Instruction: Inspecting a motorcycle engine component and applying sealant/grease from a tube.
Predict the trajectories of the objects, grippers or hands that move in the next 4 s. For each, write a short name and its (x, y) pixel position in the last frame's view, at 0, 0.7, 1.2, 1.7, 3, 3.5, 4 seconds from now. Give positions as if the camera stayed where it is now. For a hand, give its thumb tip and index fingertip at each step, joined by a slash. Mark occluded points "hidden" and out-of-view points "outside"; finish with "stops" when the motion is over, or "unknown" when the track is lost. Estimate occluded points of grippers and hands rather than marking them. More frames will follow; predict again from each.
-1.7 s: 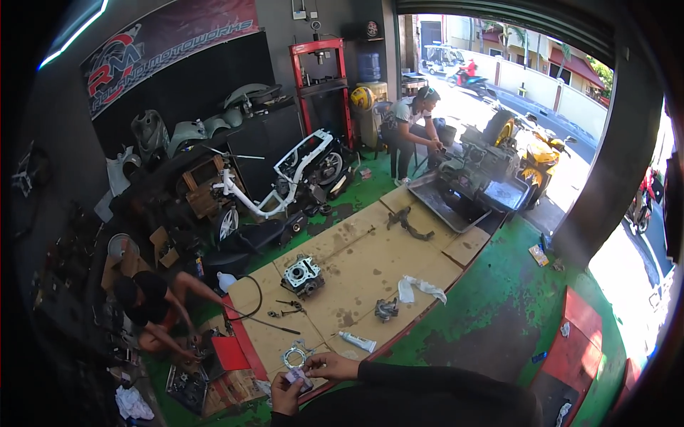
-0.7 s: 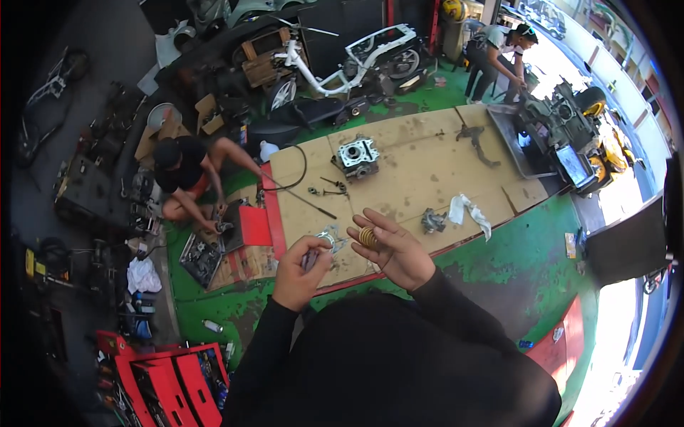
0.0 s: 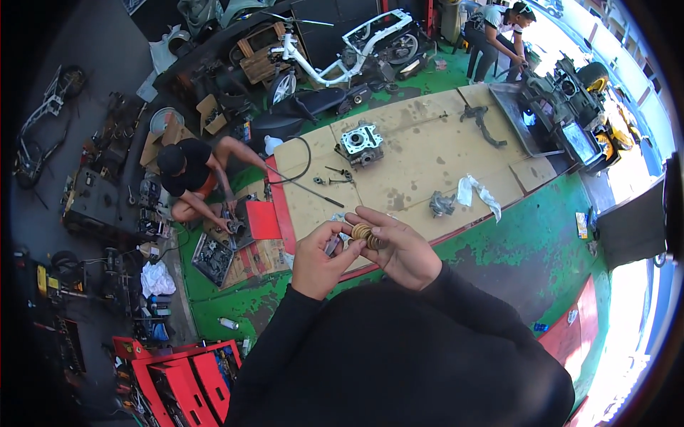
small purple and white packet: (332, 246) (338, 250) (319, 254) (289, 272) (226, 376) (219, 380) (192, 347)
round ridged brass-colored part: (367, 235) (360, 241) (340, 237) (306, 254) (209, 244) (207, 217) (212, 192)
left hand: (360, 245)/(353, 236) (357, 253)/(352, 242) (339, 250)/(331, 239) (308, 266)/(301, 260) (223, 375)/(216, 370) (217, 381)/(211, 378) (191, 349)/(187, 345)
right hand: (380, 233)/(359, 212) (377, 233)/(353, 215) (377, 227)/(362, 219) (316, 255)/(312, 257) (212, 243)/(212, 246) (207, 215)/(207, 219) (211, 187)/(211, 193)

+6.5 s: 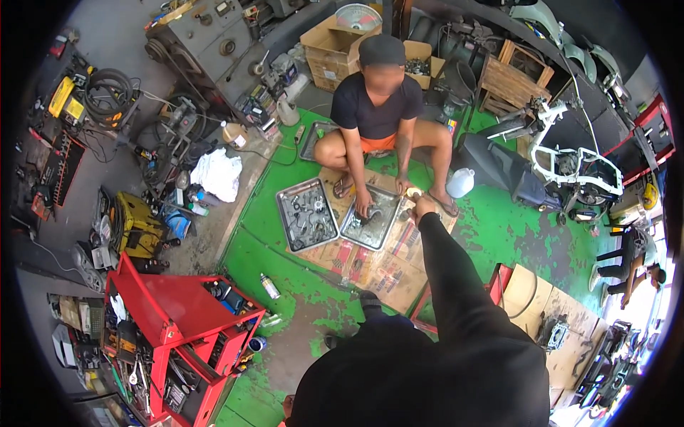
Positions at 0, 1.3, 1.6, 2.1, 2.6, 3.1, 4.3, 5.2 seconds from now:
round ridged brass-colored part: (414, 193) (433, 190) (438, 190) (444, 192) (448, 196) (442, 194) hidden hidden
left hand: (294, 401)/(298, 400) (280, 402)/(286, 404) (276, 396)/(283, 398) (278, 396)/(285, 399) (283, 399)/(289, 401) (289, 404)/(294, 405) (264, 364)/(270, 365) (305, 308)/(305, 310)
right hand: (415, 194)/(411, 194) (436, 190)/(433, 192) (439, 191)/(435, 192) (446, 192)/(443, 193) (453, 195)/(451, 195) (446, 193)/(443, 192) (407, 264)/(401, 274) (366, 360)/(362, 358)

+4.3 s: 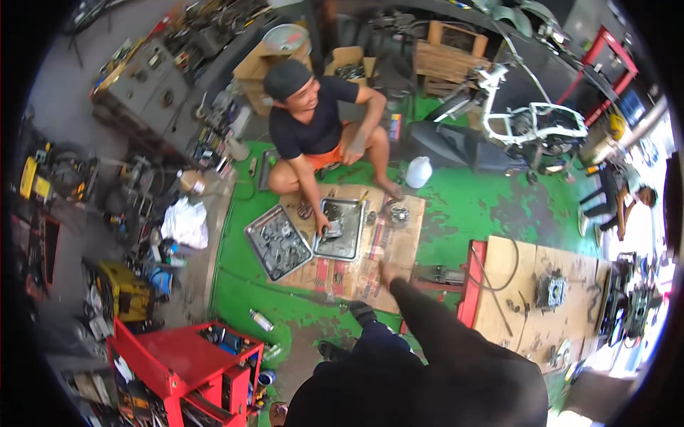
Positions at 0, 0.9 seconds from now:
left hand: (271, 397)/(278, 397) (292, 335)/(293, 337)
right hand: (377, 266)/(374, 277) (364, 369)/(361, 368)

